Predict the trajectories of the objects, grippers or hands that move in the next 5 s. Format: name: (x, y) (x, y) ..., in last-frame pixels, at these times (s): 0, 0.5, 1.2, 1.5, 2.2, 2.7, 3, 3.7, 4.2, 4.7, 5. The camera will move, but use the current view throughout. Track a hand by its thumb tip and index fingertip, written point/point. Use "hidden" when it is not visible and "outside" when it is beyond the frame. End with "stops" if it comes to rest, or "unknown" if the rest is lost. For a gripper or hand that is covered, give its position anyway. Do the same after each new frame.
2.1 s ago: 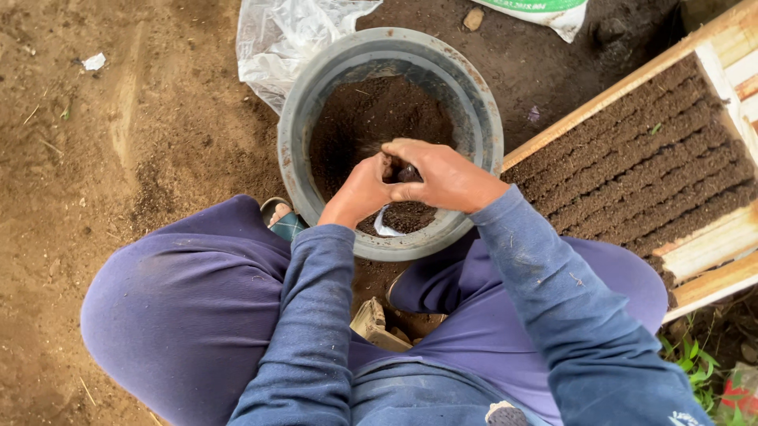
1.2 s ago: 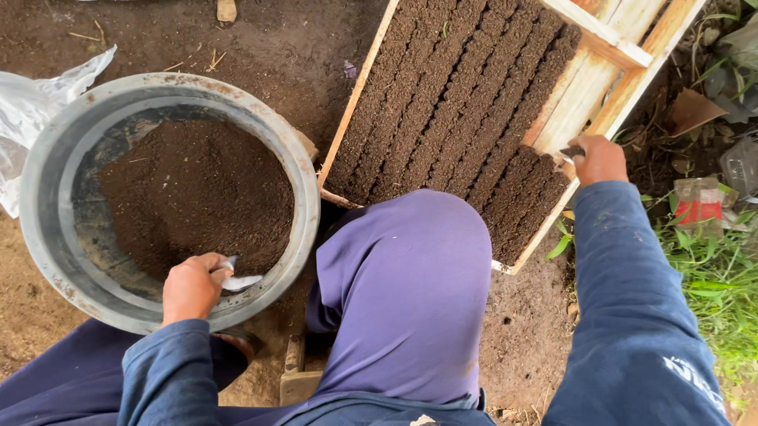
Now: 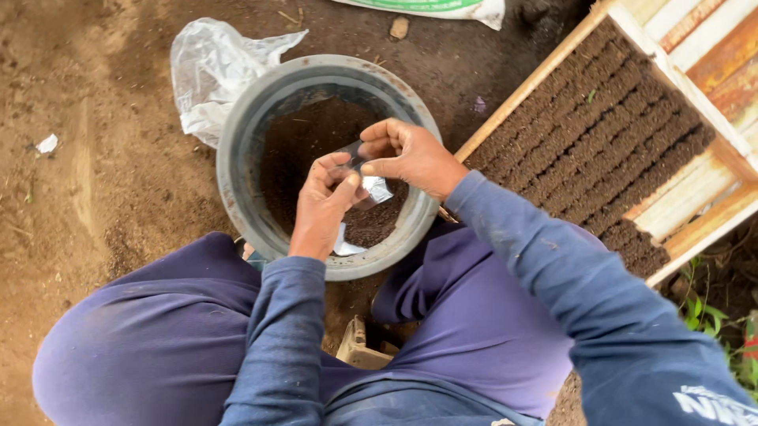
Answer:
small clear plastic seedling bag: (359, 163) (334, 192) (318, 210) (315, 212) (329, 195) (325, 185) (318, 179) (329, 185) (504, 156) (641, 216) hidden
small clear plastic seedling bag: hidden hidden hidden hidden hidden (318, 239) (318, 239) (318, 239) (316, 233) (309, 223) (335, 194)
left hand: (356, 178)/(347, 156) (312, 170)/(321, 172) (296, 195)/(304, 199) (292, 194)/(305, 193) (333, 194)/(328, 182) (325, 188)/(318, 160) (334, 191)/(322, 171) (349, 196)/(343, 176) (310, 235)/(318, 212) (311, 227)/(306, 222) (325, 200)/(316, 187)
right hand: (362, 173)/(364, 136) (323, 170)/(327, 159) (317, 153)/(312, 143) (322, 183)/(345, 170) (319, 142)/(316, 155) (358, 183)/(342, 176) (347, 211)/(354, 191) (306, 165)/(310, 165) (506, 164)/(495, 148) (643, 218)/(640, 206) (627, 216)/(628, 212)

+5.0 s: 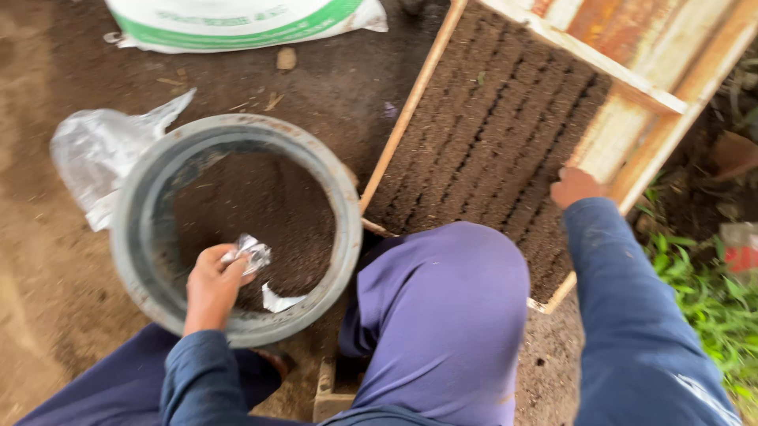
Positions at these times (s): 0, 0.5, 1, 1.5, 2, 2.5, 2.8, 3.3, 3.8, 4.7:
small clear plastic seedling bag: (249, 254) (240, 249) (198, 277) (201, 280) (234, 261) (216, 264) (222, 260) (209, 266) (203, 271) (600, 163)
left hand: (244, 262)/(235, 249) (250, 251)/(242, 235) (192, 253)/(196, 235) (199, 268)/(211, 267) (246, 258)/(245, 247) (236, 256)/(232, 241) (238, 264)/(231, 237) (247, 263)/(234, 246) (263, 255)/(254, 237) (277, 291)/(270, 291)
right hand: (560, 181)/(563, 175) (250, 250)/(225, 216) (224, 253)/(233, 247) (235, 245)/(253, 213) (211, 204)/(211, 208) (238, 244)/(224, 249) (269, 240)/(252, 236) (270, 247)/(268, 245) (171, 242)/(196, 253) (598, 166)/(597, 154)

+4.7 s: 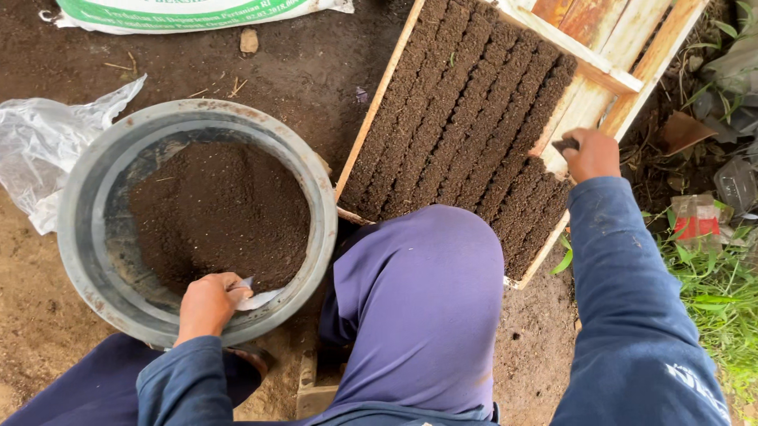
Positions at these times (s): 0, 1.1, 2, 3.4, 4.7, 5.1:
small clear plastic seedling bag: (243, 288) (210, 233) (202, 250) (181, 232) (200, 261) (227, 250)
left hand: (249, 291)/(242, 292) (211, 239)/(195, 221) (165, 240)/(193, 247) (170, 237)/(175, 236) (185, 260)/(203, 254) (227, 254)/(223, 245)
right hand: (563, 149)/(562, 137) (193, 230)/(180, 201) (163, 245)/(167, 222) (178, 227)/(182, 217) (232, 235)/(241, 221) (173, 198)/(179, 212)

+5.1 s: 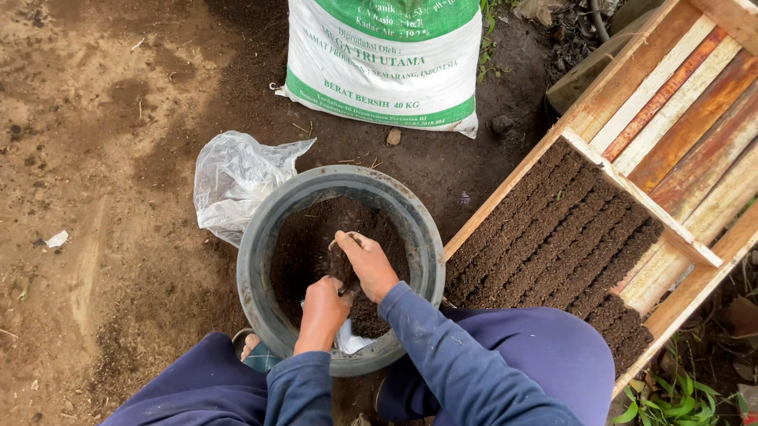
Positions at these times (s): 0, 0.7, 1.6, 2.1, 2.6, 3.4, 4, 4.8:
small clear plastic seedling bag: (345, 290) (346, 274) (348, 285) (351, 282) (368, 275) (642, 314) hidden hidden
small clear plastic seedling bag: (334, 311) (334, 311) (334, 311) (334, 311) hidden hidden (289, 310) (340, 253)
left hand: (345, 293)/(340, 285) (348, 294)/(340, 264) (359, 297)/(352, 273) (369, 296)/(352, 266) (353, 291)/(339, 263) (300, 297)/(294, 293) (293, 315)/(293, 292) (338, 262)/(324, 246)
right hand: (339, 235)/(331, 247) (364, 280)/(355, 281) (352, 217)/(349, 242) (341, 236)/(349, 263) (372, 283)/(368, 273) (649, 320)/(641, 302) (620, 300)/(625, 286) (346, 257)/(351, 252)

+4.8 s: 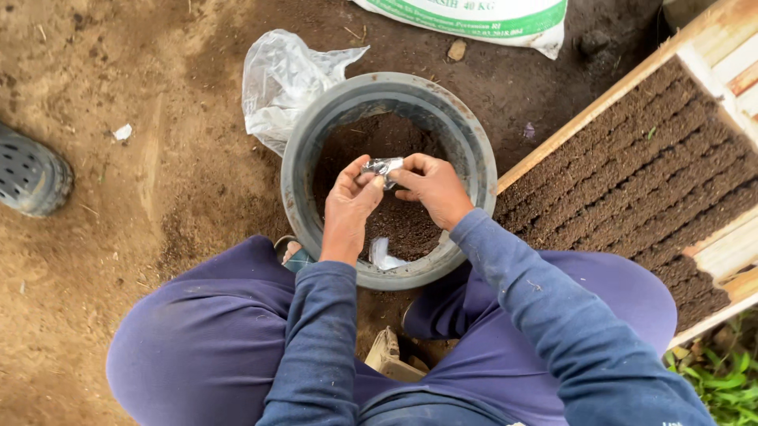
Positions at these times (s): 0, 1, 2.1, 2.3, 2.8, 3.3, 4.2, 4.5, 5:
small clear plastic seedling bag: (384, 170) (369, 200) (375, 201) (377, 202) (373, 197) (386, 204) (699, 198) (719, 251) hidden
small clear plastic seedling bag: hidden hidden hidden hidden hidden hidden (370, 248) (365, 241) (392, 204)
left hand: (380, 179)/(368, 161) (375, 196)/(379, 203) (386, 208)/(380, 194) (386, 207)/(378, 192) (385, 212)/(377, 193) (401, 217)/(389, 192) (379, 260)/(362, 250) (362, 249)/(357, 236) (396, 202)/(395, 190)
right hand: (390, 175)/(395, 172) (376, 219)/(382, 213) (383, 166)/(374, 172) (401, 201)/(387, 199) (393, 221)/(403, 189) (397, 136)/(393, 163) (669, 200)/(667, 189) (714, 256)/(713, 243) (686, 202)/(681, 199)

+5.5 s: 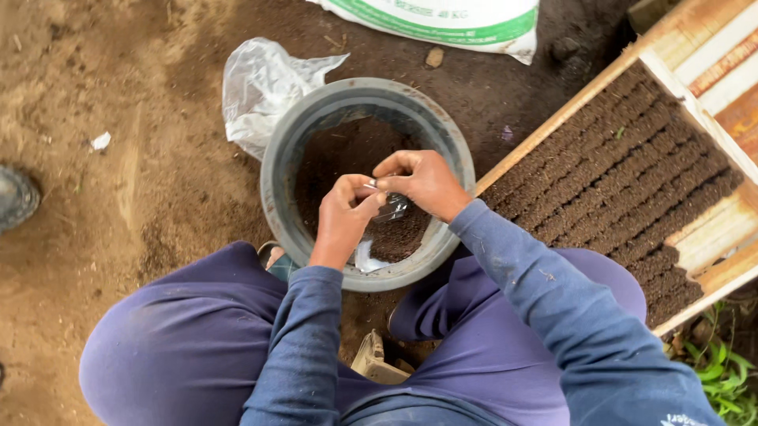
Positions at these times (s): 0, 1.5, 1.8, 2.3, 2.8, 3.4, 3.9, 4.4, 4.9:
small clear plastic seedling bag: (386, 200) (358, 205) (364, 202) (354, 199) (372, 203) (461, 193) (705, 253) hidden hidden
small clear plastic seedling bag: hidden hidden hidden hidden hidden hidden (347, 249) (368, 217) (430, 203)
left hand: (380, 197)/(372, 183) (362, 207)/(356, 194) (364, 204)/(361, 188) (372, 209)/(355, 190) (390, 211)/(376, 192) (387, 219)/(384, 200) (345, 248)/(340, 247) (361, 203)/(358, 195) (413, 190)/(406, 176)
right hand: (377, 187)/(376, 171) (360, 151)/(353, 166) (379, 207)/(368, 202) (375, 228)/(387, 210) (366, 139)/(369, 167) (458, 202)/(455, 187) (710, 257)/(706, 245) (656, 226)/(655, 214) (421, 189)/(415, 176)

